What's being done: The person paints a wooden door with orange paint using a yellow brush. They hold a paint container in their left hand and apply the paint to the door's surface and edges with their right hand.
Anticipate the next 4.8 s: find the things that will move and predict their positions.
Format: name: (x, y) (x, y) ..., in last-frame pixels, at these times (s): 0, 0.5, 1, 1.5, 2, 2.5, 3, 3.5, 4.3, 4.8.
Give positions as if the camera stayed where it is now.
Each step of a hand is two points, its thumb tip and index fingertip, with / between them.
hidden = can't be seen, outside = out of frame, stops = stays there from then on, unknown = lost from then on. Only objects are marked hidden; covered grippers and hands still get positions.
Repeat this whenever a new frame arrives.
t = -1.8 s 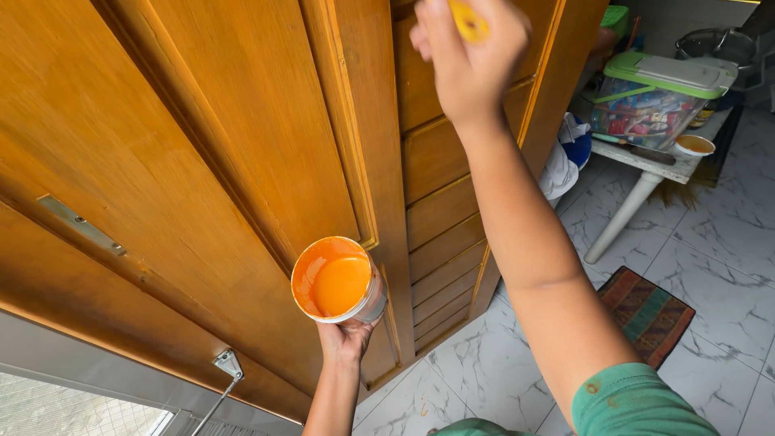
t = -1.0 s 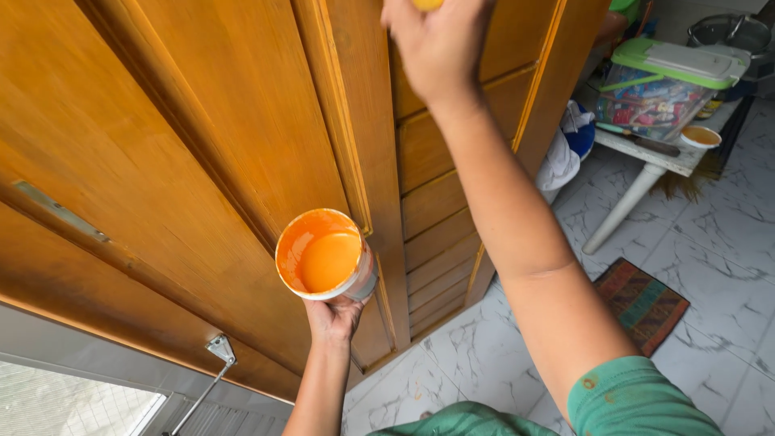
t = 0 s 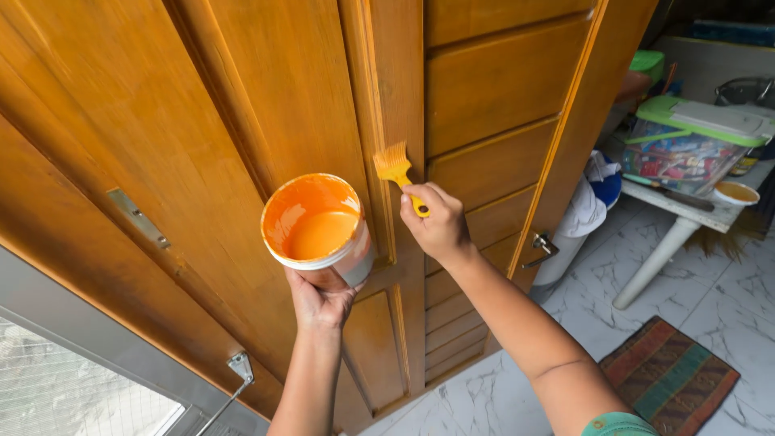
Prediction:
white tub of orange paint: (318, 230) (323, 232) (324, 235) (402, 248) (390, 278) (351, 283) (355, 295) (347, 304) (356, 305) (352, 314)
yellow paintbrush: (401, 178) (397, 167) (432, 157) (448, 203) (446, 186) (414, 246) (412, 236) (414, 210) (398, 261) (400, 257)
left hand: (283, 251)/(318, 229) (288, 265)/(321, 237) (335, 297)/(332, 257) (416, 321)/(362, 247) (413, 335)/(355, 271) (385, 329)/(321, 286) (387, 338)/(327, 297) (381, 344)/(323, 306) (385, 347)/(327, 305) (382, 354)/(323, 314)
right hand: (404, 185)/(407, 178) (407, 182)/(407, 174) (431, 170)/(430, 157) (460, 230)/(459, 220) (456, 211)/(455, 197) (422, 258)/(421, 250) (418, 253)/(418, 244) (423, 236)/(423, 227) (404, 273)/(403, 265) (408, 268)/(408, 260)

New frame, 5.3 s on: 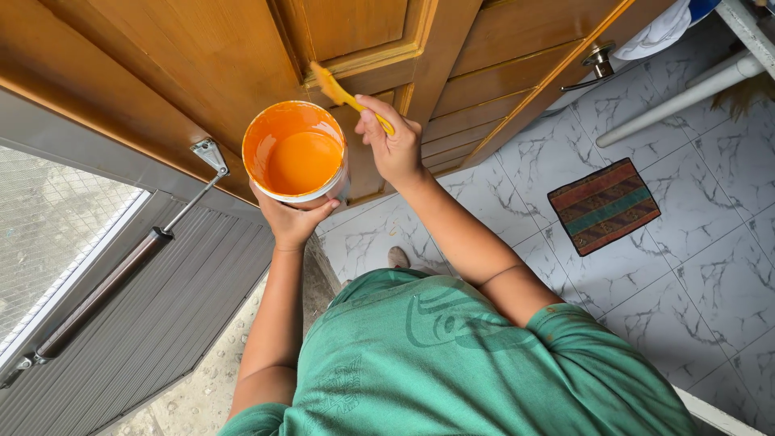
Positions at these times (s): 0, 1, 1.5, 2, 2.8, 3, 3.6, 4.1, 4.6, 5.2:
white tub of orange paint: (295, 154) (308, 160) (319, 160) (326, 160) (322, 159) (324, 160) (305, 164) (272, 175) stops
yellow paintbrush: (346, 98) (406, 87) (442, 79) (428, 76) (413, 79) (408, 89) (372, 86) (327, 93) (309, 116) (322, 117)
left hand: (339, 201)/(265, 156) (345, 209)/(275, 160) (353, 210)/(287, 156) (358, 210)/(295, 155) (357, 211)/(293, 156) (359, 210)/(294, 156) (345, 214)/(294, 163) (319, 218)/(252, 177) (313, 219)/(245, 180) (316, 216)/(254, 175)
right hand: (367, 112)/(363, 97) (414, 103)/(414, 91) (448, 103)/(448, 88) (432, 98)/(432, 86) (418, 94)/(418, 82) (418, 103)/(419, 91) (390, 107)/(388, 97) (350, 112)/(347, 99) (335, 133)/(330, 122) (350, 136)/(348, 128)

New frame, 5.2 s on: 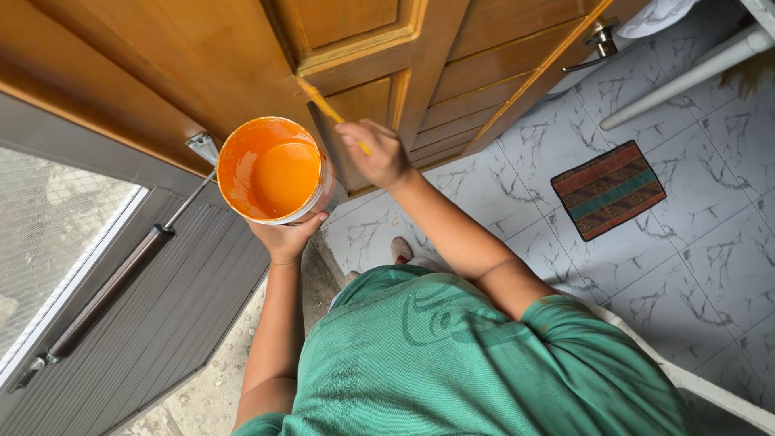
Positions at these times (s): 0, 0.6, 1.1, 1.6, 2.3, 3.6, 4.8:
white tub of orange paint: (276, 172) (315, 159) (346, 149) (350, 144) (351, 145) (342, 154) (326, 129)
yellow paintbrush: (329, 111) (497, 28) (432, 116) (450, 72) (438, 68) (449, 7) (412, 85)
right hand: (358, 131)/(356, 123) (493, 72)/(504, 47) (437, 144)/(433, 125) (449, 109)/(447, 86) (438, 110)/(437, 88) (468, 55)/(464, 25) (419, 110)/(409, 91)

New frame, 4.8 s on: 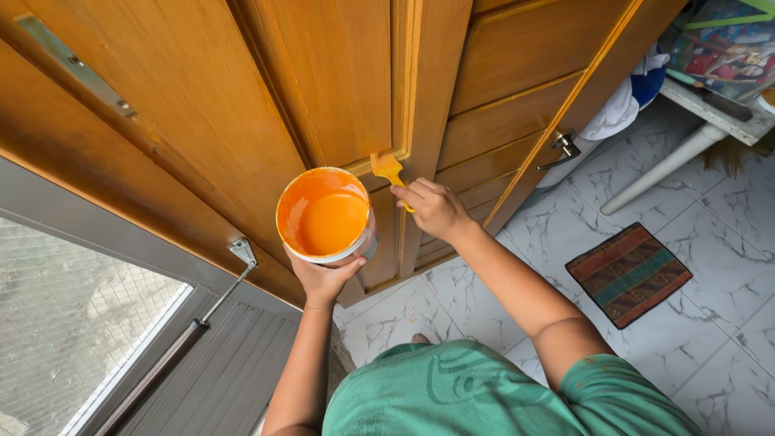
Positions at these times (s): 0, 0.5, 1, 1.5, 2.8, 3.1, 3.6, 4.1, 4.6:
white tub of orange paint: (327, 218) (315, 220) (305, 216) (286, 225) (244, 216) (240, 208) (213, 199) (207, 204) (207, 206)
yellow paintbrush: (394, 178) (360, 125) (329, 35) (339, 183) (294, 141) outside (251, 59) (221, 91) (202, 81)
left hand: (365, 259)/(299, 218) (357, 259)/(288, 222) (348, 256)/(277, 220) (332, 262)/(258, 226) (301, 257)/(216, 226) (299, 252)/(207, 219) (282, 242)/(185, 211) (277, 242)/(178, 216) (275, 243)/(177, 220)
right hand: (403, 196)/(391, 183) (372, 157)/(359, 139) (352, 105)/(332, 77) (349, 199)/(334, 186) (312, 160)/(292, 145) outside (277, 82)/(248, 65) (228, 123)/(209, 100) (210, 114)/(187, 85)

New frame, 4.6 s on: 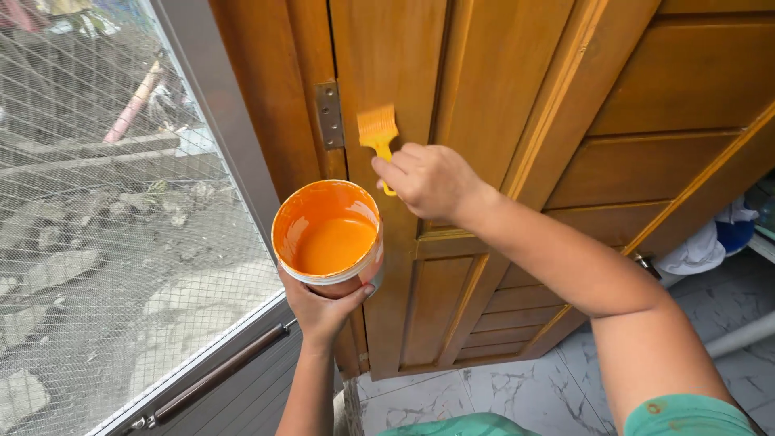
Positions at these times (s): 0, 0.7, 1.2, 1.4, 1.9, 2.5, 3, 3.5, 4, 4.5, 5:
white tub of orange paint: (328, 237) (327, 240) (329, 241) (330, 243) (329, 237) (305, 179) (288, 170) (285, 185) (283, 219) (321, 270) (336, 289)
yellow paintbrush: (381, 147) (388, 117) (457, 35) (437, 146) (429, 108) (425, 108) (403, 112) (375, 111) (389, 164) (409, 187) (419, 181)
left hand: (370, 284)/(301, 243) (371, 288)/(298, 241) (372, 290)/(301, 243) (372, 293)/(301, 244) (374, 287)/(302, 239) (358, 235)/(275, 187) (343, 218)/(254, 175) (342, 231)/(253, 190) (337, 269)/(255, 233) (362, 313)/(296, 278) (370, 331)/(311, 291)
right hand: (376, 170)/(371, 146) (418, 139)/(407, 126) (437, 82)/(442, 70) (427, 166)/(432, 151) (428, 142)/(428, 124) (419, 129)/(417, 113) (405, 131)/(397, 120) (377, 148)/(371, 128) (390, 200)/(387, 183) (407, 219)/(406, 202) (411, 219)/(411, 201)

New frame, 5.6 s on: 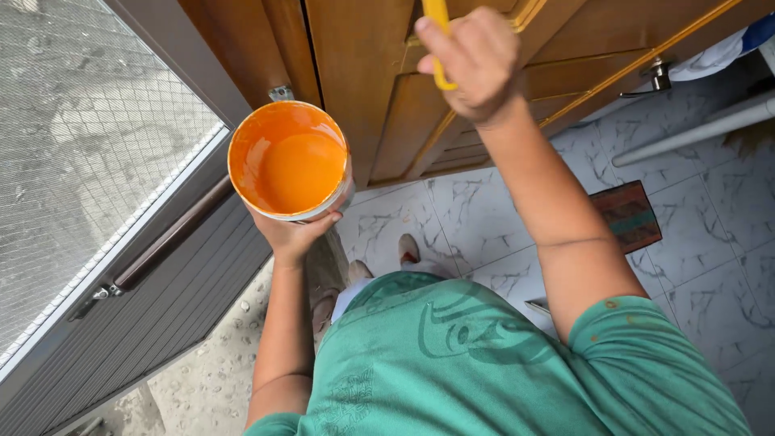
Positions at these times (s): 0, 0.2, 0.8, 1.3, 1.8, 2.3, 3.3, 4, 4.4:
white tub of orange paint: (291, 162) (297, 167) (297, 171) (281, 171) (290, 166) (298, 167) (455, 202) (505, 208) (501, 203)
yellow paintbrush: (436, 15) (393, 98) (358, 99) (345, 71) (397, 56) (421, 80) (499, 163) (501, 61) (503, 103)
left hand: (338, 216)/(262, 165) (341, 218)/(263, 167) (341, 219)/(265, 171) (329, 218)/(268, 172) (335, 215)/(274, 172) (341, 216)/(287, 170) (490, 245)/(429, 201) (537, 250)/(467, 207) (539, 243)/(470, 206)
right hand: (417, 71)/(422, 40) (390, 131)/(388, 110) (355, 133)/(351, 111) (343, 116)/(339, 92) (391, 113)/(391, 91) (413, 127)/(418, 104) (510, 170)/(504, 160) (501, 92)/(495, 77) (512, 127)/(500, 116)

